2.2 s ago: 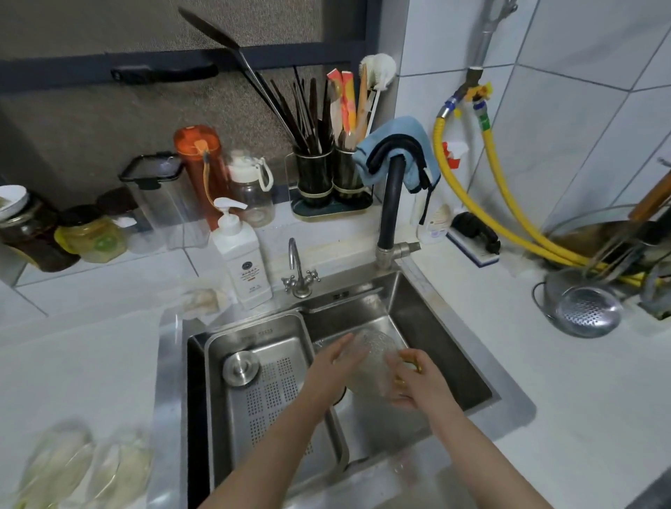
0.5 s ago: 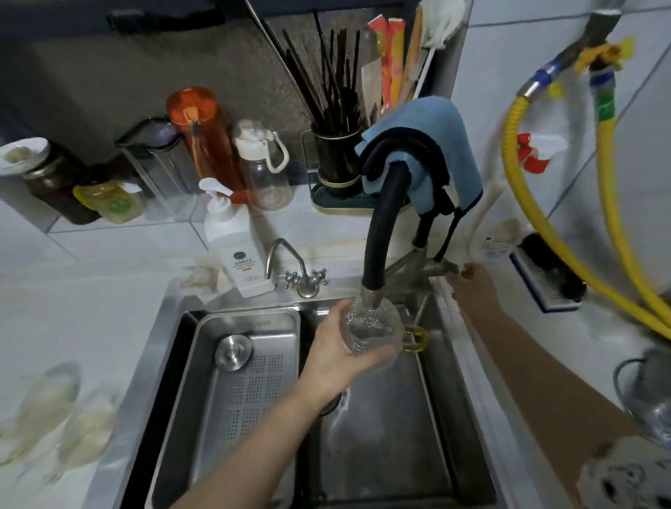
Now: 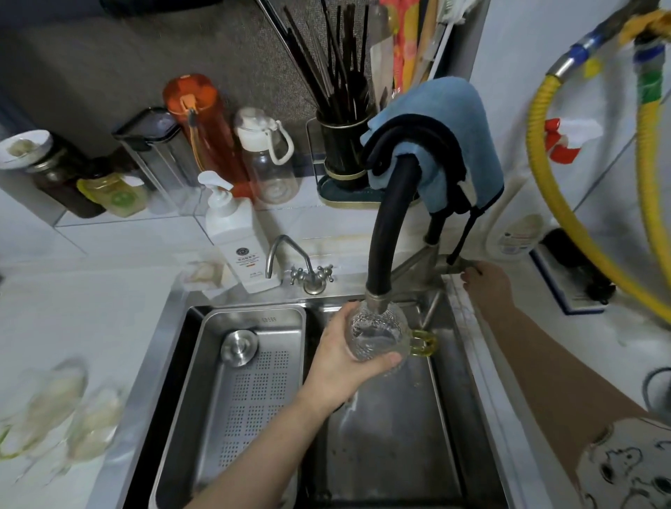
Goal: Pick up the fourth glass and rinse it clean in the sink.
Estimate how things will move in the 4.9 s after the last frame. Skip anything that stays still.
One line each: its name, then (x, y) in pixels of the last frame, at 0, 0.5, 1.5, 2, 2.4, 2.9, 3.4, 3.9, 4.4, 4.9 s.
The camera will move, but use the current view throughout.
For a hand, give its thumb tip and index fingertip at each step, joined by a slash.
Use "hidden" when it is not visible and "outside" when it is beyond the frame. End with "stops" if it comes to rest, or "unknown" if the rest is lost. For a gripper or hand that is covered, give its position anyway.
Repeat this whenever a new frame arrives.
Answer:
textured glass mug with yellow handle: (379, 334) (382, 332) (361, 338) (361, 345) (364, 347) (378, 351) (369, 371) (358, 368) (368, 367) (381, 359)
left hand: (400, 359)/(371, 307) (407, 355)/(372, 304) (386, 359)/(361, 312) (368, 358)/(357, 313) (366, 355)/(355, 314) (376, 367)/(368, 322) (366, 375)/(359, 335) (352, 365)/(351, 338) (368, 354)/(355, 329) (399, 330)/(379, 329)
right hand: (469, 269)/(462, 272) (470, 271)/(462, 273) (402, 328)/(398, 310) (357, 369)/(371, 327) (357, 368)/(374, 329) (382, 370)/(398, 332) (373, 383)/(381, 361) (356, 373)/(363, 349) (373, 362)/(374, 355) (395, 349)/(388, 353)

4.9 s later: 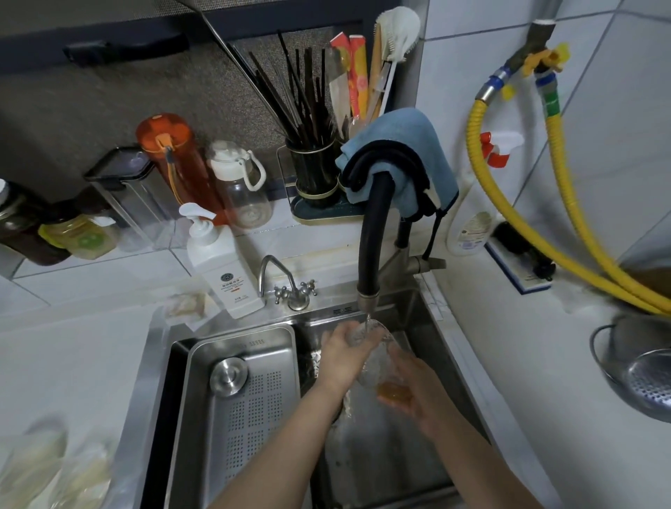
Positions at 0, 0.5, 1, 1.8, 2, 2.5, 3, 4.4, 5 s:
textured glass mug with yellow handle: (375, 357) (340, 343) (351, 342) (342, 334) (349, 333) (351, 333) (349, 333) (351, 340) (345, 343)
left hand: (388, 327)/(368, 331) (360, 343)/(318, 308) (345, 310)/(343, 312) (346, 314)/(335, 306) (340, 309)/(343, 314) (345, 306)/(354, 320) (346, 314)/(341, 304) (339, 307)/(342, 308) (343, 308)/(351, 313)
right hand: (387, 344)/(380, 350) (356, 327)/(348, 339) (368, 324)/(352, 328) (345, 319)/(331, 326) (340, 333)/(340, 350) (340, 332)/(340, 339) (348, 326)/(344, 331) (344, 340)/(336, 336) (333, 316)/(322, 309)

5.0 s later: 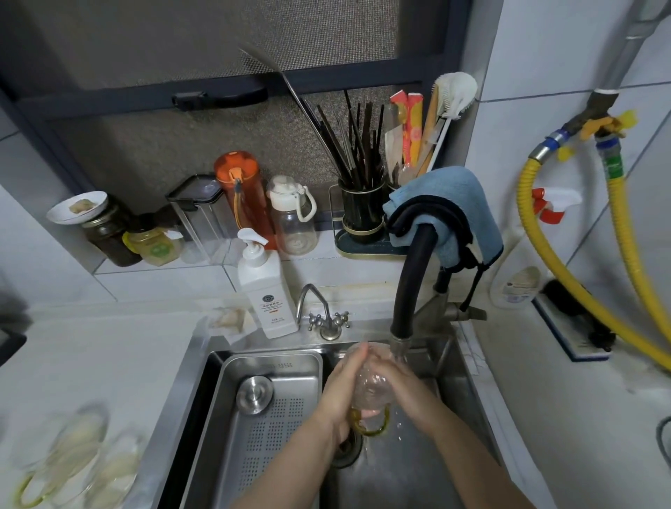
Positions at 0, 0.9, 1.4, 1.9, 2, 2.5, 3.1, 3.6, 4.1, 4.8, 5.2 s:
textured glass mug with yellow handle: (371, 382) (372, 385) (373, 386) (368, 380) (368, 379) (371, 378) (373, 410) (381, 402) (387, 382) (400, 410) (398, 393)
left hand: (373, 347)/(381, 353) (364, 350)/(383, 363) (371, 357)/(372, 352) (366, 347)/(375, 366) (366, 347)/(376, 366) (365, 345)/(384, 367) (353, 379)/(369, 413) (368, 394)/(354, 390) (369, 394)/(363, 362) (387, 421)/(380, 390) (385, 406)/(378, 375)
right hand: (363, 353)/(353, 344) (383, 366)/(371, 370) (372, 370)/(363, 366) (358, 382)/(346, 357) (360, 387)/(346, 356) (368, 396)/(372, 398) (378, 391)/(377, 407) (393, 400)/(388, 394) (393, 409)/(394, 365) (407, 432)/(408, 389) (403, 416)/(405, 370)

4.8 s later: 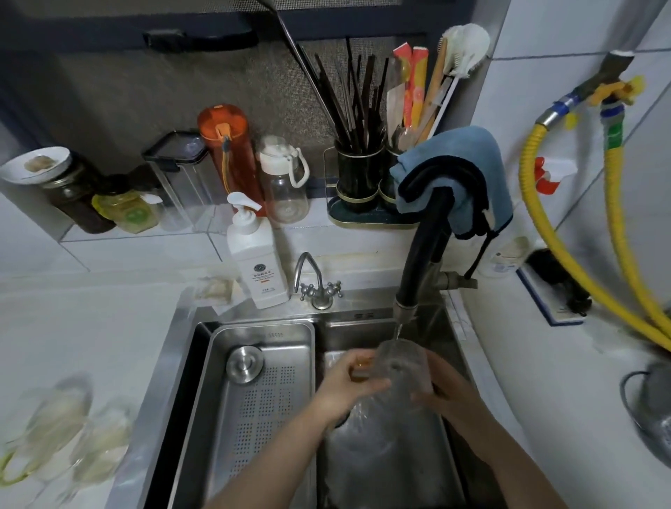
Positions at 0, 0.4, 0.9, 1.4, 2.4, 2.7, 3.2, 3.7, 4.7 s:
textured glass mug with yellow handle: (398, 375) (398, 359) (389, 371) (390, 381) (373, 348) (397, 348) (404, 344) (406, 347) (380, 405)
left hand: (386, 385)/(378, 356) (384, 372)/(376, 342) (374, 383)/(369, 351) (372, 394)/(369, 362) (372, 345)/(358, 335) (397, 343)/(385, 347) (399, 329)/(390, 337) (398, 329)/(393, 340) (374, 394)/(374, 396)
right hand: (405, 395)/(405, 355) (404, 380)/(404, 337) (395, 399)/(398, 353) (391, 416)/(398, 366) (374, 340)/(373, 328) (402, 329)/(396, 329) (449, 296)/(465, 281) (447, 298)/(461, 281) (401, 405)/(394, 395)

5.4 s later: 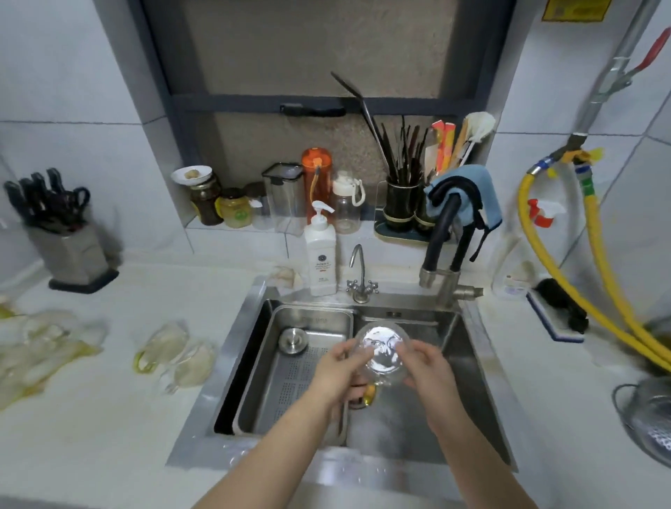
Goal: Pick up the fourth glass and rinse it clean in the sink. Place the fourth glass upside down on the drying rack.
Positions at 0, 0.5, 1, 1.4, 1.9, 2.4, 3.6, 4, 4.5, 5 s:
textured glass mug with yellow handle: (381, 354) (203, 366) outside outside outside outside outside outside outside outside
gold wire cup drying rack: (26, 362) (26, 362) (26, 362) (26, 362) (26, 362) (26, 362) (26, 362) (10, 375) (25, 374) (63, 376)
left hand: (375, 351)/(366, 345) (201, 370)/(192, 362) outside outside outside outside outside outside outside outside
right hand: (394, 342)/(397, 342) (218, 357)/(224, 346) outside outside outside outside outside outside outside outside

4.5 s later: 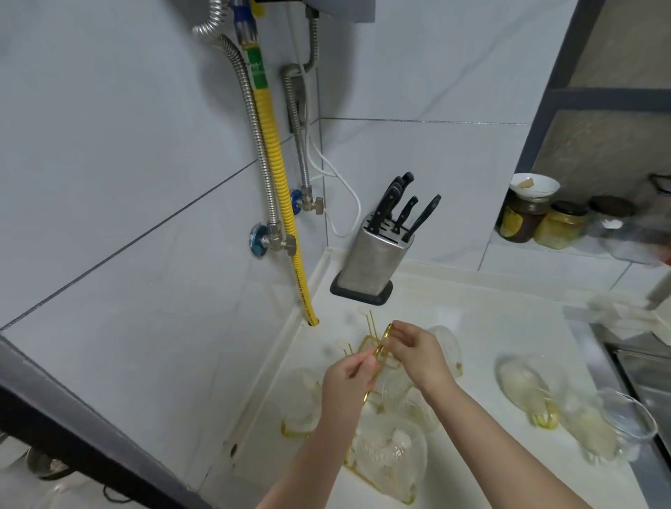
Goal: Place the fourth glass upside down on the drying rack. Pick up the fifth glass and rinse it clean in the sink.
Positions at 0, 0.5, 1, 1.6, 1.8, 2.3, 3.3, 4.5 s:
textured glass mug with yellow handle: (300, 399) (357, 417) (420, 436) (442, 464) (464, 460) (483, 419) (484, 417) (509, 421)
gold wire cup drying rack: (372, 394) (417, 402) (429, 392) (408, 400) (402, 398) (408, 403) (416, 414) (449, 411)
left hand: (373, 359)/(380, 347) (428, 350)/(410, 328) (426, 320)/(413, 294) (404, 333)/(410, 331) (395, 340)/(403, 338) (402, 352)/(409, 348) (406, 362)/(410, 353) (631, 451)/(599, 416)
right hand: (384, 341)/(391, 324) (417, 332)/(411, 315) (435, 353)/(421, 327) (433, 363)/(421, 345) (433, 361)/(423, 348) (435, 347)/(430, 336) (468, 413)/(511, 390) (648, 460)/(658, 414)

